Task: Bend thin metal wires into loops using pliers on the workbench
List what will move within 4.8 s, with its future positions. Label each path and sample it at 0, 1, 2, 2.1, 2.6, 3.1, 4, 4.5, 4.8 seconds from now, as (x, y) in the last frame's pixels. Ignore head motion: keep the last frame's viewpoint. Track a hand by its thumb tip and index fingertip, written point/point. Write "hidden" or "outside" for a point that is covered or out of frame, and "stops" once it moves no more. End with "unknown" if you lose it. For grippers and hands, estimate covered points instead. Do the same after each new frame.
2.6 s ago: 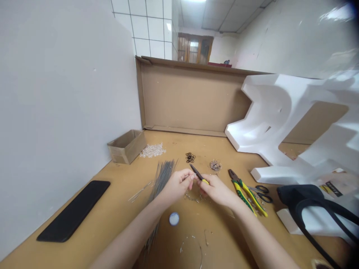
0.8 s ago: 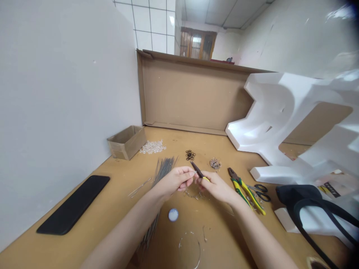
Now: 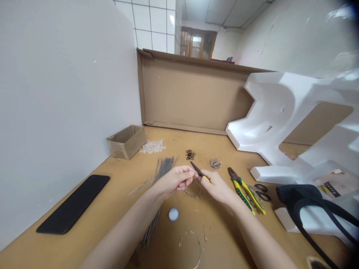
needle-nose pliers with yellow handles: (203, 176) (202, 176) (202, 176) (201, 176) (202, 175) (202, 175) (207, 169) (203, 176) (203, 177)
thin metal wire: (195, 176) (194, 173) (194, 174) (193, 174) (193, 172) (188, 164) (188, 166) (193, 171) (193, 173)
left hand: (196, 174)/(197, 178) (195, 172)/(193, 181) (195, 172)/(195, 177) (195, 172)/(194, 178) (195, 170)/(195, 175) (189, 162)/(190, 162) (187, 165)/(187, 164) (195, 170)/(194, 173) (195, 173)/(195, 175)
right hand: (200, 177)/(199, 183) (200, 179)/(199, 188) (198, 178)/(196, 185) (198, 177)/(196, 184) (198, 177)/(194, 181) (191, 178)/(191, 178) (201, 169)/(197, 169) (201, 179)/(192, 180) (201, 180)/(193, 181)

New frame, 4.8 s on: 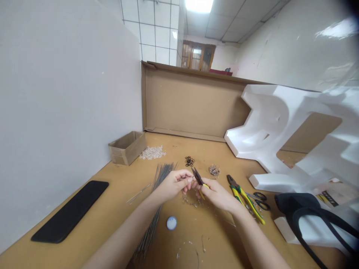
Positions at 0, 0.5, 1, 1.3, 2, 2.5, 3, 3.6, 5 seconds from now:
right hand: (200, 187)/(192, 188) (199, 185)/(195, 191) (198, 185)/(195, 192) (197, 184)/(197, 192) (196, 183)/(198, 188) (197, 184)/(193, 191) (199, 184)/(194, 189) (196, 183)/(199, 184) (196, 188)/(193, 193)

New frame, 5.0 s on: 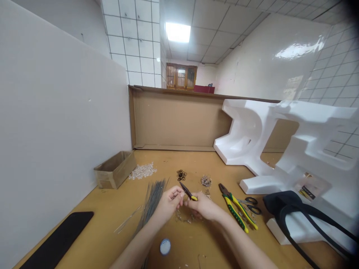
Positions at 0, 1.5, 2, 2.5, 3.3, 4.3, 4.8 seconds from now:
thin metal wire: (182, 197) (178, 203) (173, 199) (176, 199) (178, 211) (175, 209) (171, 211)
left hand: (185, 193)/(184, 197) (184, 193)/(184, 195) (173, 191)/(174, 194) (178, 188)/(176, 191) (186, 194)/(184, 199) (185, 193)/(183, 197) (183, 196)/(184, 198)

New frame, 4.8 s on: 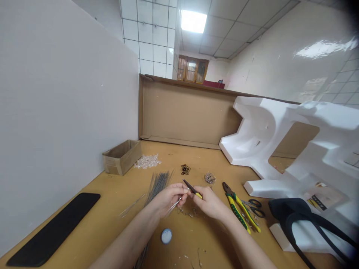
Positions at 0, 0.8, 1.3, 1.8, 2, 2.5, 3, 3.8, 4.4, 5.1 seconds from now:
thin metal wire: (176, 204) (181, 194) (179, 202) (178, 202) (180, 202) (183, 193) (185, 189) stops
right hand: (191, 194)/(191, 201) (194, 193)/(193, 202) (192, 195)/(193, 203) (193, 195)/(192, 202) (194, 195)/(193, 202) (192, 193)/(193, 197) (194, 191)/(193, 194) (193, 189)/(188, 191) (194, 194)/(195, 197) (194, 195)/(195, 197)

